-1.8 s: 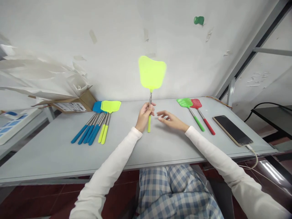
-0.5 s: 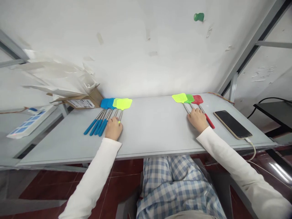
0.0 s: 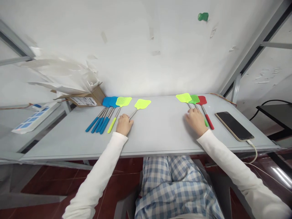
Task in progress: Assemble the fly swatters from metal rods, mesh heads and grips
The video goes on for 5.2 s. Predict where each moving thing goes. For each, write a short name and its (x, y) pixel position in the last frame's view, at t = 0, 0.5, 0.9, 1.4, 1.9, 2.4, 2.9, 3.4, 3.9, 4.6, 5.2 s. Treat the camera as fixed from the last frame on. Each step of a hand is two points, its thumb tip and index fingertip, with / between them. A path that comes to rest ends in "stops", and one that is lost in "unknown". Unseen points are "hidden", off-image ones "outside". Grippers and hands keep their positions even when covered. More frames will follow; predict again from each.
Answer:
neon yellow fly swatter: (137, 111) (167, 97) (171, 102) (171, 102) (172, 101) (169, 101) (173, 100) (173, 99) (170, 100) (170, 100) (166, 99)
left hand: (130, 120)/(129, 117) (160, 103)/(159, 103) (163, 108)/(162, 108) (164, 108)/(161, 108) (164, 107)/(162, 108) (163, 107)/(160, 106) (163, 108)/(161, 108) (155, 106)/(154, 107) (152, 107)/(150, 109) (155, 107)/(152, 109) (160, 106)/(157, 105)
right hand: (187, 114)/(188, 114) (172, 96)/(168, 96) (172, 96)/(168, 98) (173, 94)/(169, 101) (175, 93)/(172, 101) (170, 98)/(167, 101) (178, 96)/(176, 97) (184, 93)/(182, 94) (183, 94)/(178, 95) (180, 93)/(176, 95) (167, 94)/(162, 99)

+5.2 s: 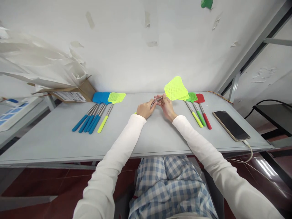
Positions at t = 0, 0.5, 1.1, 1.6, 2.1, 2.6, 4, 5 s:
neon yellow fly swatter: (162, 97) (166, 97) (171, 94) (170, 90) (167, 88) (157, 97) (154, 100) (157, 99)
left hand: (156, 103)/(153, 103) (158, 104)/(155, 105) (150, 104)/(146, 106) (138, 102)/(135, 105) (128, 103)/(125, 107) (124, 108)/(122, 111) (122, 105)/(123, 104) (121, 104)/(122, 104)
right hand: (164, 92)/(159, 96) (169, 92)/(166, 95) (185, 86)/(182, 89) (195, 76)/(190, 80) (205, 74)/(199, 76) (175, 94)/(171, 96) (178, 99)/(182, 97) (192, 92)/(191, 91)

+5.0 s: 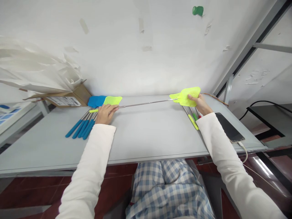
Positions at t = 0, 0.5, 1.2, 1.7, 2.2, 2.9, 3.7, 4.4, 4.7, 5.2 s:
neon yellow fly swatter: (153, 102) (153, 102) (153, 103) (153, 105) (155, 106) (155, 113) (156, 112) (155, 107) (127, 93) (149, 107)
left hand: (117, 108)/(119, 108) (117, 108)/(118, 108) (118, 109)/(119, 107) (123, 109)/(124, 108) (129, 110)/(129, 111) (145, 115)/(144, 116) (150, 115)/(149, 117) (148, 109)/(147, 111) (134, 99)/(139, 103) (150, 109)/(152, 111)
right hand: (187, 95)/(187, 94) (188, 96)/(187, 95) (186, 98)/(186, 97) (185, 100)/(185, 99) (182, 103)/(182, 100) (169, 110)/(168, 104) (167, 110)/(167, 105) (170, 102)/(172, 96) (167, 107)/(167, 105) (162, 119)/(164, 121)

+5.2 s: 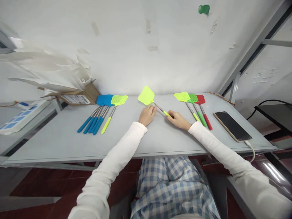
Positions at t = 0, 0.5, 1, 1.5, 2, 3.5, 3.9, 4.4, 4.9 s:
neon yellow fly swatter: (155, 104) (181, 105) (182, 105) (187, 105) stops
neon yellow fly swatter: (114, 110) (113, 109) (116, 111) (131, 108) (149, 104) (167, 103) (168, 103) (171, 103) (168, 101)
left hand: (155, 108)/(157, 110) (127, 109)/(120, 106) (116, 111)/(115, 108) unknown
right hand: (167, 117)/(168, 119) (186, 115)/(188, 118) (191, 114)/(192, 112) (193, 113)/(194, 111) (178, 113)/(178, 109) (169, 99)/(167, 100) (170, 99)/(169, 100) (172, 96)/(171, 98) (169, 95)/(167, 100)

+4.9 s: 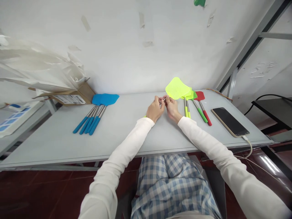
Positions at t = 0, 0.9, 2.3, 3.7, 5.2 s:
neon yellow fly swatter: (165, 99) (161, 101) (157, 106) (159, 106) (160, 107)
left hand: (163, 101)/(162, 101) (156, 108)/(156, 106) (157, 107)/(156, 107) stops
right hand: (166, 92)/(164, 97) (164, 94)/(161, 99) (164, 103)/(164, 114) (165, 114)/(170, 98) (171, 101)/(172, 100)

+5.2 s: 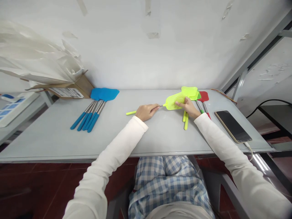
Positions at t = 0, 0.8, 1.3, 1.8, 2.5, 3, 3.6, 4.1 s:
neon yellow fly swatter: (162, 106) (161, 105) (162, 106) (162, 107) (162, 108) (167, 101) (168, 94) (164, 96)
left hand: (158, 107)/(159, 107) (158, 107)/(158, 108) (158, 108)/(158, 108) (159, 109)/(159, 108) (160, 109)/(160, 110) (159, 106)/(159, 106) (164, 103)/(163, 99) (160, 105)/(160, 104)
right hand: (174, 101)/(174, 100) (174, 105)/(179, 105) (174, 105)/(174, 103) (174, 104)/(178, 105) (172, 105)/(177, 105) (186, 91)/(188, 89) (169, 89)/(166, 95) (167, 93)/(166, 93)

